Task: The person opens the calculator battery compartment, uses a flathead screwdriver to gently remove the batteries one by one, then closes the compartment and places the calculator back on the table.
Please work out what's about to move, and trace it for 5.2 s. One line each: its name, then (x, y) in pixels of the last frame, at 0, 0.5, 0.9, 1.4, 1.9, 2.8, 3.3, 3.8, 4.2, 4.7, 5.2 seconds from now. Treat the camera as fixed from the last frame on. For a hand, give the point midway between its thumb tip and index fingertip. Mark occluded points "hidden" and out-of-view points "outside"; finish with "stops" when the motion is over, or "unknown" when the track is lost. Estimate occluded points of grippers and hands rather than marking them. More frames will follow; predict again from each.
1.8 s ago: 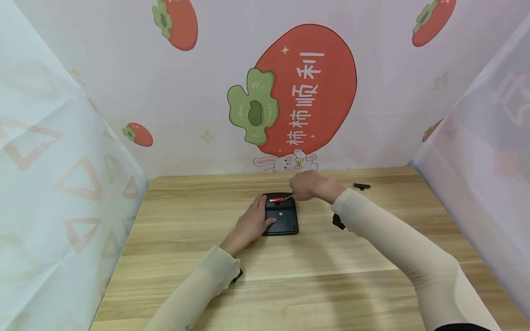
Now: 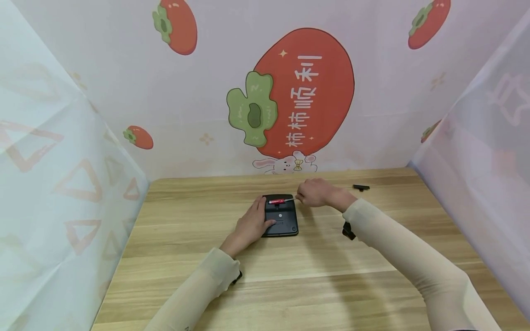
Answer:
yellow-handled flathead screwdriver: (294, 199) (294, 198) (297, 195) (301, 193) (305, 190) (315, 183) (321, 180) (328, 178) (333, 178) (341, 174) (349, 174)
right hand: (298, 200) (298, 199) (301, 198) (304, 197) (309, 194) (318, 188) (326, 185) (333, 183) (338, 183) (347, 180) (353, 180)

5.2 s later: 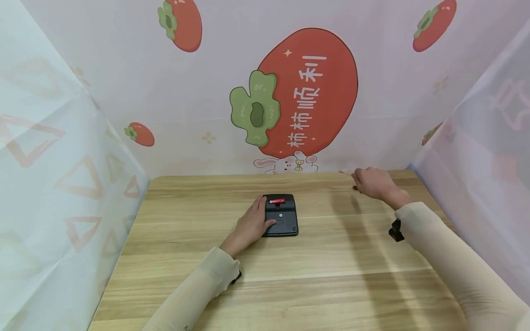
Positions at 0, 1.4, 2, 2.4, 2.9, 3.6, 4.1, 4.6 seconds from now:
yellow-handled flathead screwdriver: (350, 175) (372, 176) (377, 181) (379, 183) (380, 186) (379, 190) stops
right hand: (354, 181) (375, 184) (380, 186) (381, 185) (382, 187) (380, 195) stops

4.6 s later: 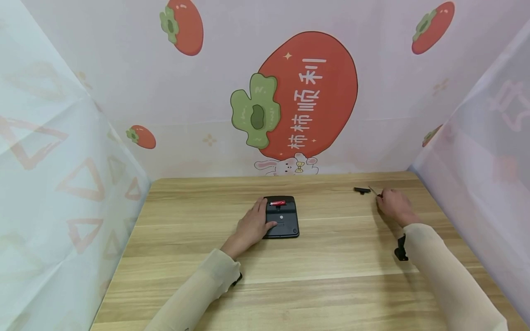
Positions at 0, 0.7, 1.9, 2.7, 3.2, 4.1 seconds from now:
right hand: (380, 200) (377, 199) (373, 188) (360, 184) (350, 185) (335, 189)

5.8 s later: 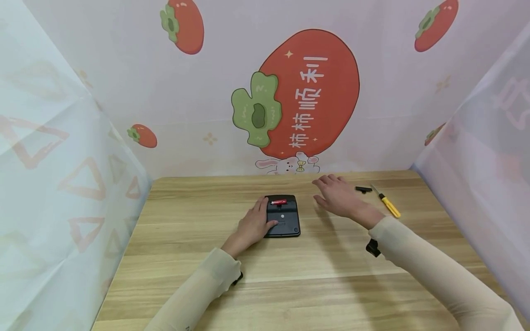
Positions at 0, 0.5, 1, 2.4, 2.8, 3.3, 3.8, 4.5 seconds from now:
right hand: (310, 191) (302, 193) (295, 195) (281, 199) (278, 200) (275, 201) stops

